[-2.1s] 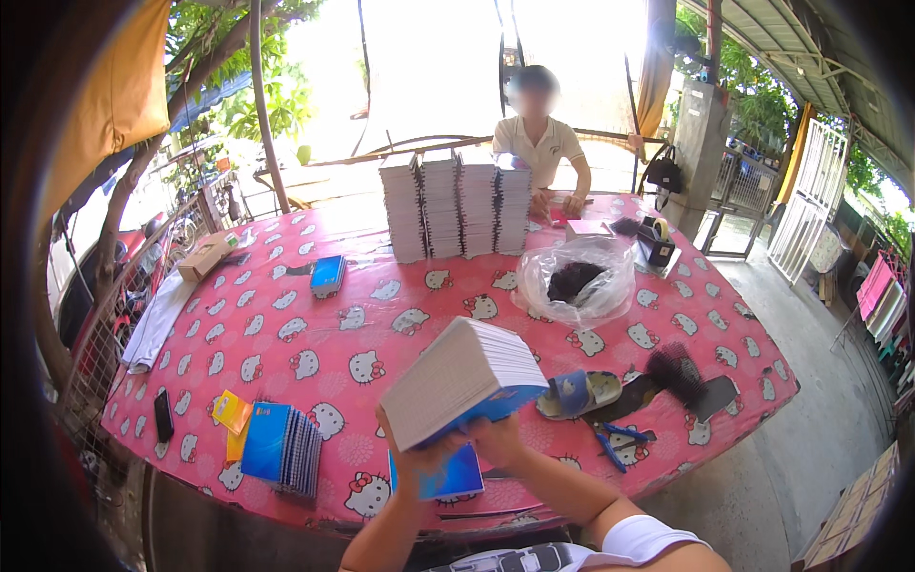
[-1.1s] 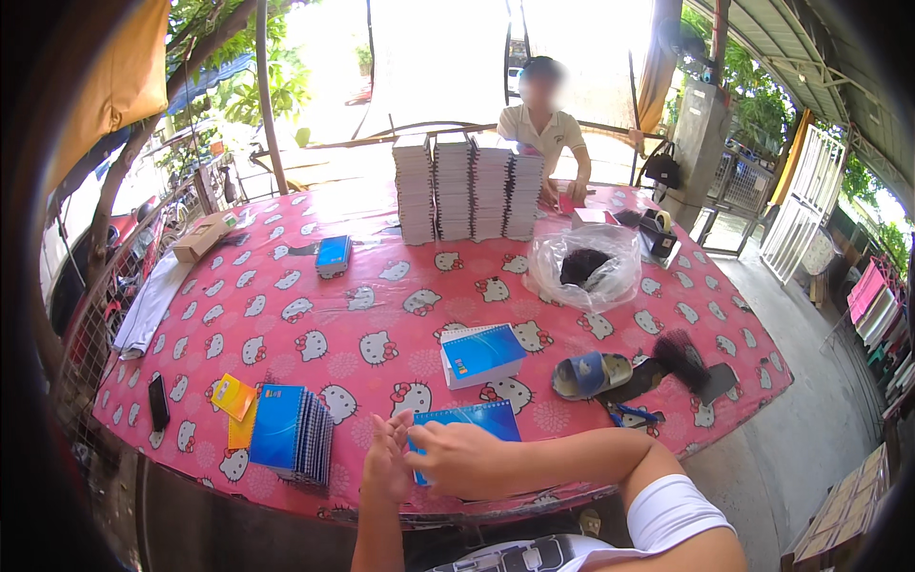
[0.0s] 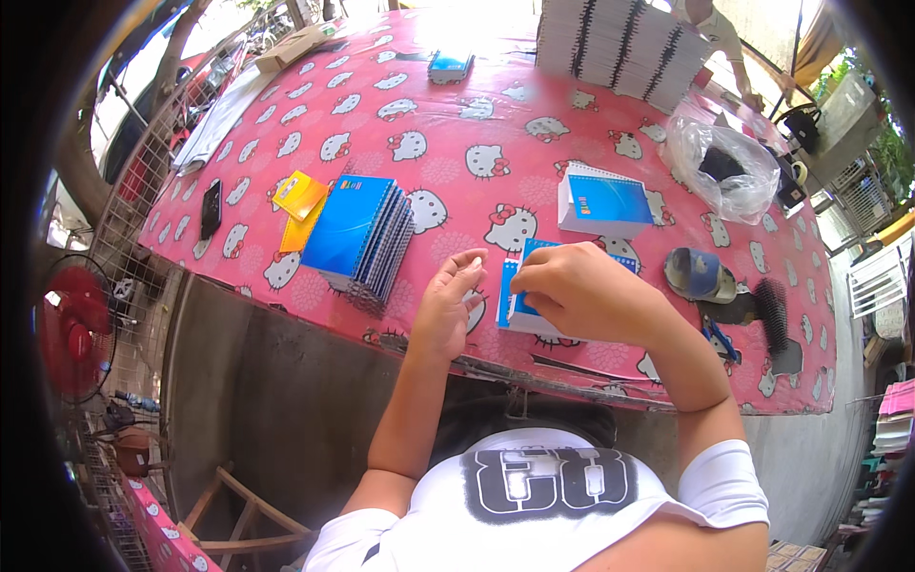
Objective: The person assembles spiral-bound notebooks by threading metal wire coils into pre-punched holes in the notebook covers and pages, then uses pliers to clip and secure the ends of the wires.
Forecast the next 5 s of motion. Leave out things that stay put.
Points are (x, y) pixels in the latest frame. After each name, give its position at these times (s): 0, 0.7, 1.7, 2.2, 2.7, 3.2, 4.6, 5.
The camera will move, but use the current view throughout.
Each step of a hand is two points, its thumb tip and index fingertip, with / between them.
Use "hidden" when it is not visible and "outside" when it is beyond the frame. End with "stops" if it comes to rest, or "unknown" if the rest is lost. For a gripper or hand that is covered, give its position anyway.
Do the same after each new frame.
blue notebook: (565, 272) (566, 276) (571, 290) (571, 285) (569, 284) (566, 281) (581, 272) (585, 284)
black spiral wire coil: hidden hidden (755, 307) (713, 302) (686, 289) (683, 299) (693, 309) (631, 270)
blue slide sandal: (701, 276) (701, 276) (701, 276) (701, 276) (701, 276) (701, 276) (719, 275) (687, 242)
left hand: (471, 261)/(474, 249) (544, 273)/(546, 238) (592, 287)/(599, 271) (617, 302)/(607, 280) (623, 294)/(615, 276) (623, 293)/(617, 272) (624, 286)/(615, 261) (580, 263)/(575, 226)
right hand: (536, 300)/(521, 290) (593, 294)/(616, 267) (733, 321)/(746, 311) (689, 308)/(689, 285) (678, 297)/(679, 278) (669, 308)/(667, 292) (701, 267)/(694, 235) (669, 248)/(669, 218)

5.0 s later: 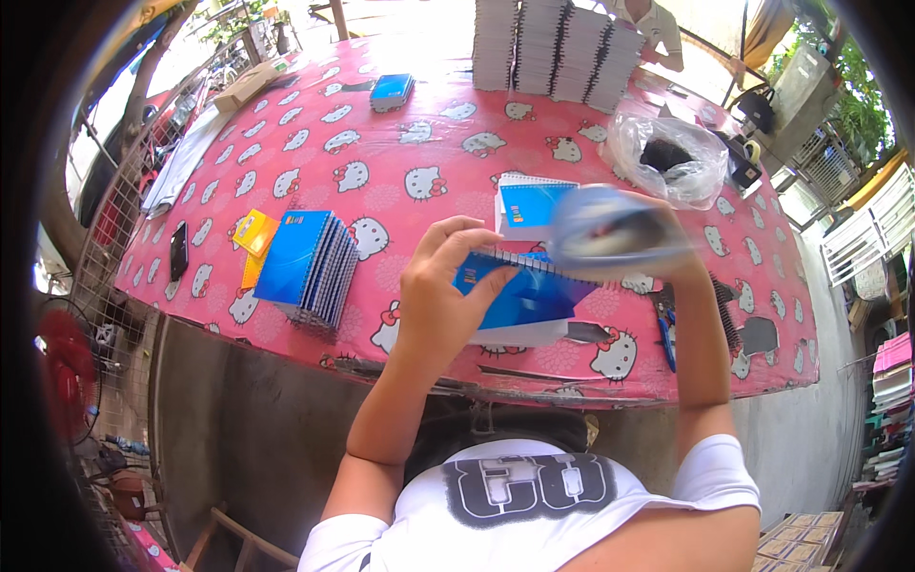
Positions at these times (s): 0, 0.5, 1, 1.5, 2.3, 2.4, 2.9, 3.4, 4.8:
blue notebook: (522, 289) (527, 285) (512, 288) (511, 284) (288, 251) stops
blue notebook: hidden hidden hidden hidden (508, 292) (508, 292) (513, 291) (518, 291) (534, 256)
black spiral wire coil: (558, 269) (530, 257) (545, 299) (547, 290) (313, 257) (311, 258) (315, 262) hidden hidden
blue slide sandal: (618, 233) (641, 189) (628, 249) stops
blue-handled pliers: (668, 332) (668, 332) (667, 330) (569, 359) (658, 331) (672, 328) (659, 336) stops
left hand: (505, 268)/(494, 233) (478, 263)/(469, 239) (536, 338)/(528, 319) (530, 333)/(524, 324) (246, 269)/(250, 274) (246, 272)/(249, 267) (250, 276)/(253, 263) (234, 354)/(216, 328) (479, 265)/(482, 214)
right hand: (601, 243)/(598, 212) (650, 224)/(657, 200) (660, 338)/(676, 321) (561, 382)/(572, 343) (636, 340)/(659, 320) (616, 332)/(644, 300) (463, 337)/(452, 319) (479, 326)/(464, 314) (560, 287)/(574, 246)

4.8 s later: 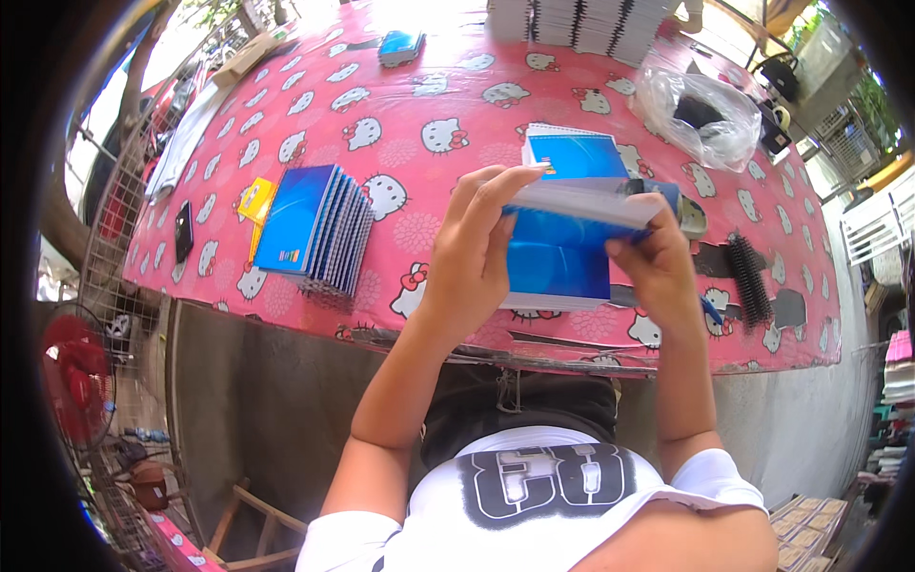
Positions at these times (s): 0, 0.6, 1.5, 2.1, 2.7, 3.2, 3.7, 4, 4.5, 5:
blue notebook: (572, 214) (533, 238) (547, 238) (542, 240) (549, 242) (562, 231) (566, 244) (548, 254) (555, 256) (573, 240)
black spiral wire coil: hidden hidden (750, 251) (665, 243) (661, 259) (671, 251) (621, 219) (631, 250) (586, 236) (577, 219)
blue slide sandal: (669, 209) (669, 209) (669, 209) (669, 209) (653, 209) (738, 216) (637, 171) (680, 179) (577, 176) (682, 207)
left hand: (518, 222)/(522, 163) (511, 240)/(497, 199) (595, 242)/(586, 219) (582, 247)/(577, 223) (586, 251)/(575, 233) (598, 243)/(583, 219) (562, 228)/(545, 200) (563, 243)/(540, 205) (512, 232)/(491, 192) (518, 231)/(492, 199)
right hand: (605, 249)/(621, 204) (559, 255)/(583, 223) (741, 255)/(741, 241) (649, 254)/(649, 231) (660, 233)/(659, 213) (681, 211)/(682, 167) (658, 209)/(649, 160) (632, 215)/(622, 163) (603, 204)/(596, 157) (689, 237)/(707, 218)

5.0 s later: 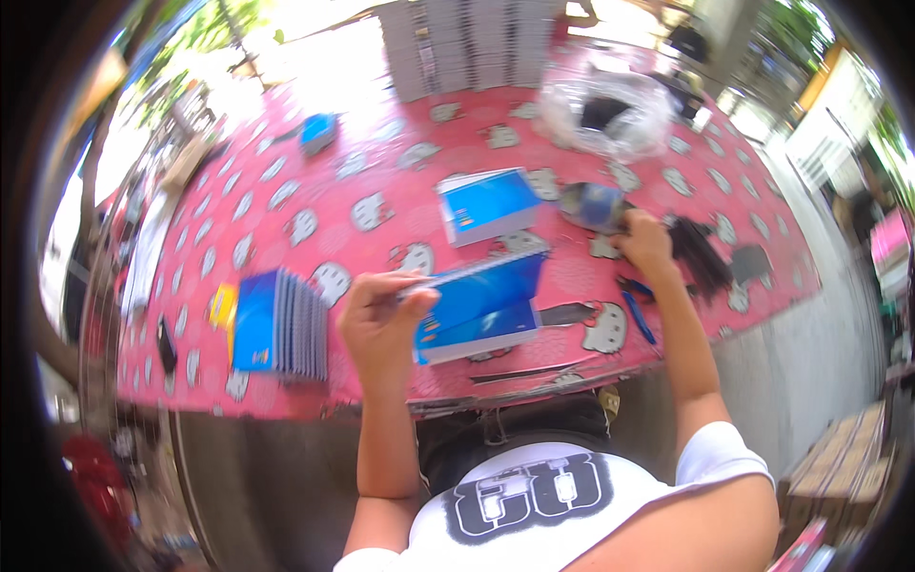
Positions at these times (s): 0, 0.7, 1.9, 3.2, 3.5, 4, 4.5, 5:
blue notebook: (475, 289) (456, 287) (227, 290) (255, 324) stops
blue notebook: hidden hidden (451, 311) (451, 316) (447, 296) (473, 299) (464, 291) (459, 289)
black spiral wire coil: (479, 267) (490, 279) (273, 290) hidden hidden hidden hidden hidden
black spiral wire coil: hidden hidden hidden hidden hidden hidden (684, 230) (577, 257)
blue-handled pliers: (635, 302) (561, 350) hidden hidden (630, 305) stops
left hand: (430, 295)/(400, 274) (487, 337)/(482, 330) (204, 380)/(209, 356) (332, 336)/(328, 305) (414, 278)/(391, 239) (464, 310)/(432, 267) (489, 287)/(476, 262) (503, 280)/(486, 272)
right hand: (616, 234)/(629, 209) (562, 363)/(563, 321) (254, 248)/(260, 220) (442, 313)/(428, 307) (461, 329)/(437, 294) (500, 299)/(504, 268) (663, 247)/(671, 235) (550, 270)/(543, 247)

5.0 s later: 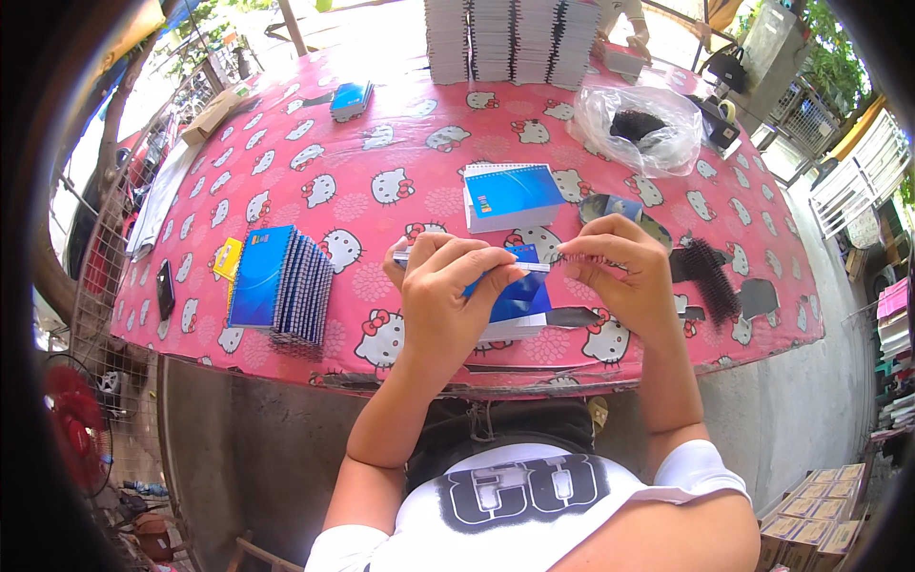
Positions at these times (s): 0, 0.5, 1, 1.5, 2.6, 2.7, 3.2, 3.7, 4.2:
blue notebook: (475, 272) (471, 277) (485, 275) (490, 277) (493, 280) (494, 281) (484, 285) (483, 283) (479, 292)
black spiral wire coil: (598, 260) (576, 273) (582, 280) (571, 276) (536, 254) (515, 255) (497, 250) (523, 285) (517, 296)
blue slide sandal: (626, 219) (626, 219) (622, 219) (584, 221) (489, 213) (540, 205) (593, 205) (603, 243) (603, 243)
blue-handled pliers: (639, 320) (639, 320) (639, 320) (639, 320) (639, 320) (639, 320) (639, 320) (640, 324) (549, 389)
left hand: (520, 270)/(505, 260) (513, 277)/(497, 255) (531, 283)/(515, 265) (532, 279)/(510, 247) (485, 261)/(446, 231) (471, 260)/(440, 230) (455, 272)/(439, 250) (514, 339)/(506, 322) (494, 340)/(497, 333)
right hand: (568, 269)/(566, 244) (547, 280)/(552, 258) (639, 243)/(652, 217) (597, 230)/(598, 203) (554, 230)/(541, 193) (550, 235)/(538, 196) (629, 231)/(639, 205) (625, 340)/(633, 313) (551, 362)/(529, 380)

